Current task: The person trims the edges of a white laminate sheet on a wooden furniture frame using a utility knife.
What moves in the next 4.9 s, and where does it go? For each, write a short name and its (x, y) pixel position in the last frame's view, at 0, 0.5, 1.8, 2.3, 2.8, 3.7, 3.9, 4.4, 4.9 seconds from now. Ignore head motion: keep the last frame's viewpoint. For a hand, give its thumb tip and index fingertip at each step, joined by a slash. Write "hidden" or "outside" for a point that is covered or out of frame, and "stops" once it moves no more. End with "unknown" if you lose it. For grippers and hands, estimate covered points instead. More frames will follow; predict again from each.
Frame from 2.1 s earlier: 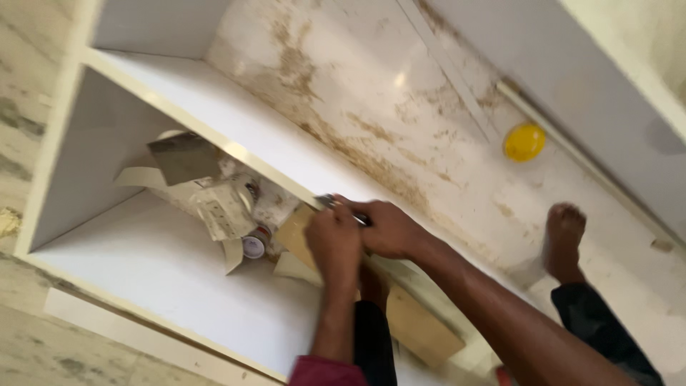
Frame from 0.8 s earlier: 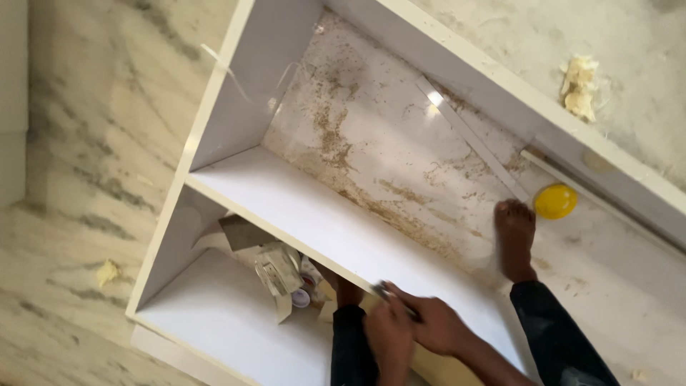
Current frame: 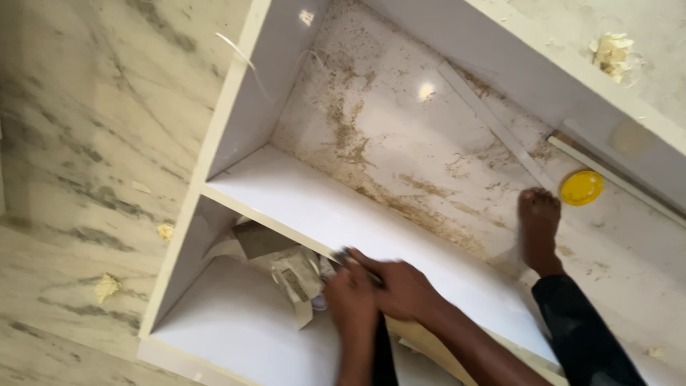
flat metal knife blade: (359, 269) (327, 241) (297, 236) (274, 215) (294, 228) (283, 234) (272, 215) (275, 228) (266, 223)
left hand: (357, 262)/(365, 279) (327, 242)/(336, 264) (294, 224)/(298, 243) (269, 209)/(277, 231) (285, 223)/(291, 240) (281, 223)/(290, 245) (272, 217)/(279, 241) (271, 216)/(276, 238) (264, 219)/(272, 241)
right hand: (364, 287)/(357, 251) (335, 270)/(326, 240) (285, 250)/(279, 209) (273, 239)/(278, 208) (290, 252)/(302, 230) (269, 243)/(250, 204) (282, 237)/(278, 206) (262, 242)/(255, 204) (270, 245)/(267, 208)

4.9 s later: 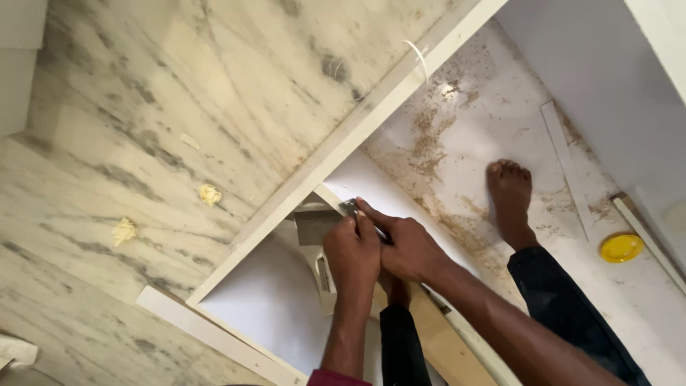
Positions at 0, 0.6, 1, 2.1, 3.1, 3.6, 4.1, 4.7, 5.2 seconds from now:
flat metal knife blade: (366, 222) (378, 226) (378, 219) (360, 193) (468, 269) (483, 261) (477, 260) (473, 259) (485, 251)
left hand: (366, 219)/(367, 241) (381, 215)/(379, 236) (376, 216)/(381, 237) (364, 197)/(371, 215) (323, 178)/(327, 170) (323, 184)/(318, 183) (374, 175)/(365, 193) (406, 218)/(366, 193) (363, 214)/(344, 181)
right hand: (371, 247)/(364, 205) (396, 262)/(380, 216) (406, 254)/(383, 223) (390, 236)/(365, 201) (490, 308)/(460, 250) (502, 295)/(473, 236) (497, 297)/(466, 239) (494, 298)/(465, 244) (499, 287)/(475, 235)

